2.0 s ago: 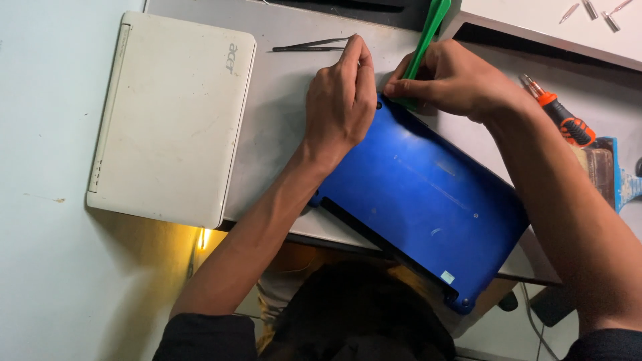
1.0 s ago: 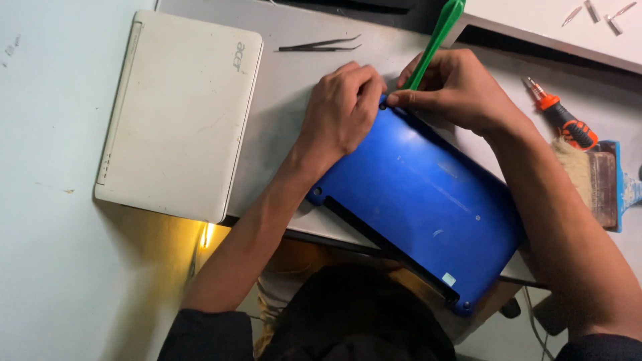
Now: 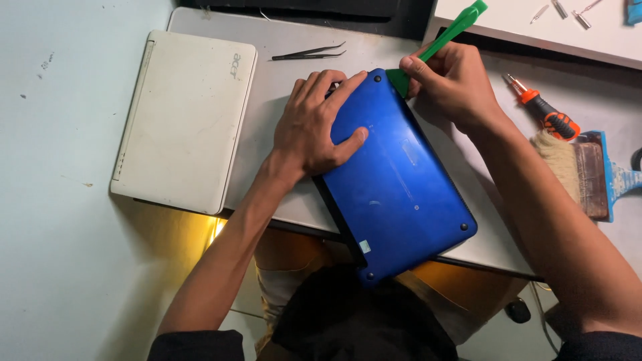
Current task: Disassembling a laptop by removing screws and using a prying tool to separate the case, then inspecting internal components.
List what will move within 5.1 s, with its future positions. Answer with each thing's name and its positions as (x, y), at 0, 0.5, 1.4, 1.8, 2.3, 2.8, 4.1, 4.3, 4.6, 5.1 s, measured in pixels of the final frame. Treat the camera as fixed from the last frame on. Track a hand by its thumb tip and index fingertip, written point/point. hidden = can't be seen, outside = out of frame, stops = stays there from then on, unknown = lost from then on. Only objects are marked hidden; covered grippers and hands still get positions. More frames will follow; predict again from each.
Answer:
blue laptop bottom cover: (389, 178) (357, 189) (349, 194) (336, 201) (324, 210) (333, 214) (338, 217) (344, 213) (359, 184) (367, 165)
black laptop body: (389, 180) (357, 191) (349, 196) (336, 202) (324, 211) (333, 215) (336, 218) (342, 214) (359, 186) (367, 167)
green plastic prying tool: (436, 46) (442, 65) (436, 66) (433, 81) (423, 83) (382, 80) (327, 61) (401, 47) (472, 81) (489, 67)
left hand: (364, 131)/(363, 72) (358, 124)/(366, 78) (357, 127)/(369, 94) (361, 119)/(366, 106) (358, 112)/(357, 116) (347, 86)/(334, 111) (312, 62)/(314, 93) (321, 55)/(326, 94) (399, 25)/(384, 66) (408, 87)/(376, 79)
right hand: (400, 60)/(410, 90) (407, 75)/(419, 105) (405, 74)/(415, 113) (407, 91)/(419, 116) (397, 103)/(414, 144) (385, 100)/(409, 125) (328, 79)/(332, 103) (380, 73)/(380, 79) (428, 98)/(439, 101) (450, 76)/(459, 82)

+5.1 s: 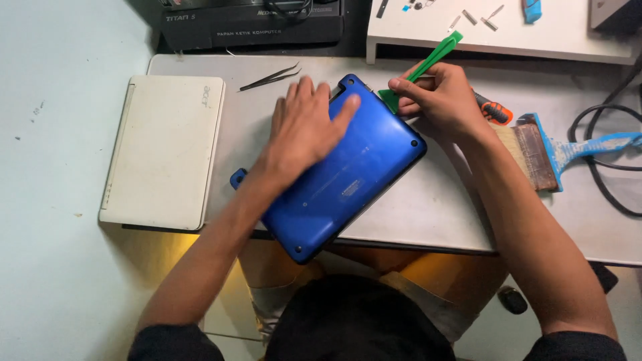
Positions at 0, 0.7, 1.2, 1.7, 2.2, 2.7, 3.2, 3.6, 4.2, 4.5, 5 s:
blue laptop bottom cover: (333, 168) (322, 154) (324, 155) (312, 140) (305, 133) (305, 131) (305, 129) (306, 131) (303, 131) (304, 133) (308, 134)
black laptop body: (333, 170) (323, 158) (324, 158) (312, 143) (305, 136) (304, 134) (305, 132) (306, 134) (303, 134) (304, 136) (308, 137)
green plastic prying tool: (421, 69) (425, 67) (426, 65) (430, 67) (441, 71) (450, 95) (430, 122) (408, 105) (395, 118) stops
left hand: (356, 94)/(331, 92) (358, 77)/(338, 98) (365, 77)/(352, 92) (376, 77)/(361, 92) (385, 74)/(349, 91) (371, 68)/(341, 89) (370, 71)/(341, 89) (372, 72)/(344, 90) (372, 71)/(345, 90) (375, 71)/(351, 91) (380, 69)/(363, 93)
right hand: (390, 80)/(400, 85) (394, 77)/(399, 80) (393, 77)/(399, 80) (400, 76)/(407, 80) (402, 80)/(426, 85) (424, 66)/(420, 115) (440, 118)/(434, 114) (407, 108)/(418, 118) (399, 109)/(424, 126) (400, 110)/(422, 122) (398, 108)/(430, 120)

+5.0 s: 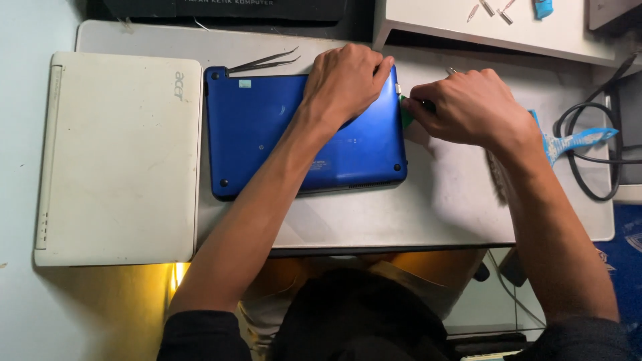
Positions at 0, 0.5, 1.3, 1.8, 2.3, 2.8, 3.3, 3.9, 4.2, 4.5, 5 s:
green plastic prying tool: (407, 110) (408, 117) (411, 92) (418, 93) (415, 93) (415, 111) (415, 154) (433, 164) (419, 164) (418, 166) (422, 181)
left hand: (391, 58)/(368, 83) (397, 60)/(367, 84) (396, 71)/(376, 89) (401, 78)/(375, 98) (403, 68)/(380, 91) (401, 66)/(384, 85) (404, 67)/(382, 85) (406, 66)/(376, 85) (406, 66)/(375, 84) (407, 68)/(375, 85) (410, 71)/(377, 86)
right hand: (409, 103)/(442, 116) (399, 106)/(429, 123) (420, 84)/(421, 96) (431, 83)/(431, 97) (422, 83)/(429, 95) (423, 102)/(428, 115) (414, 139)/(436, 155) (419, 174)/(416, 168) (416, 166)/(423, 180) (413, 167)/(433, 183) (421, 190)/(422, 190)

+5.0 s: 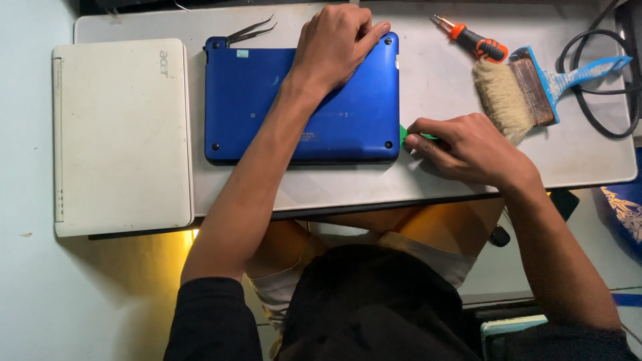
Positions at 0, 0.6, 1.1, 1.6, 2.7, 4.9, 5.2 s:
blue laptop bottom cover: (302, 102) (303, 103) (308, 93) (334, 116) (335, 113) hidden (350, 95)
black laptop body: (302, 105) (303, 106) (308, 99) (340, 123) (333, 122) (347, 143) (347, 143)
green plastic prying tool: (413, 136) (407, 134) (402, 132) (424, 124) (373, 170) (399, 136) (406, 117)
left hand: (389, 25)/(358, 45) (392, 23)/(354, 45) (394, 12)/(357, 9) (385, 33)/(339, 32) (383, 33)/(336, 30) unknown
right hand: (411, 144)/(415, 146) (410, 141)/(416, 149) (407, 133)/(419, 143) (424, 119)/(434, 128) (379, 157)/(401, 176) (395, 144)/(402, 156) (386, 132)/(388, 116)

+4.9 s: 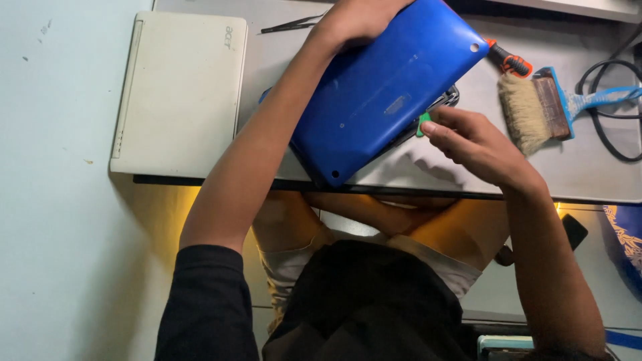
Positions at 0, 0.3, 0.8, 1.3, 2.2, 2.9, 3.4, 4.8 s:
blue laptop bottom cover: hidden (385, 80) (215, 81) (189, 93) (186, 84) stops
black laptop body: (376, 125) (376, 125) (376, 125) (365, 104) (373, 96) (395, 110) stops
green plastic prying tool: (424, 123) (433, 106) (333, 90) (406, 45) (443, 21) (449, 13) (437, 27) (401, 50)
right hand: (420, 129)/(425, 143) (414, 115)/(416, 105) (313, 106)/(326, 106) (392, 51)/(387, 30) (452, 28)/(443, 22) (460, 14)/(455, 17) (423, 55)/(435, 32) (392, 58)/(390, 48)

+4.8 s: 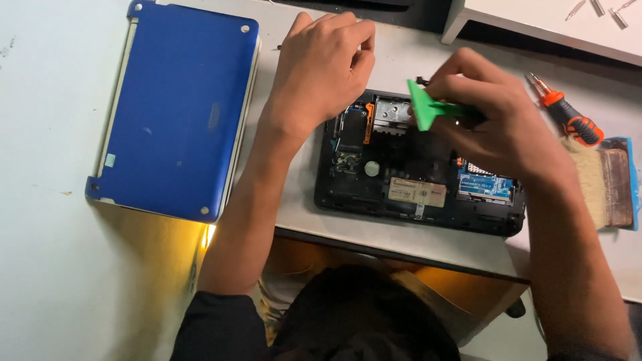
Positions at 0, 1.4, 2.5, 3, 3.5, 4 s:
green plastic prying tool: (439, 108) (467, 87) (463, 65) (463, 71) (450, 75) (433, 76)
black curved tweezers: (278, 48) (278, 48) (278, 48) (371, 57) (390, 25) hidden
left hand: (356, 48)/(359, 61) (175, 130)/(140, 117) (330, 53)/(328, 52) (324, 50)/(339, 31) (343, 10)/(352, 7) outside
right hand: (427, 115)/(426, 103) (437, 100)/(432, 84) (474, 81)/(467, 60) (477, 89)/(471, 65) (464, 89)/(456, 72) (461, 91)/(442, 71)

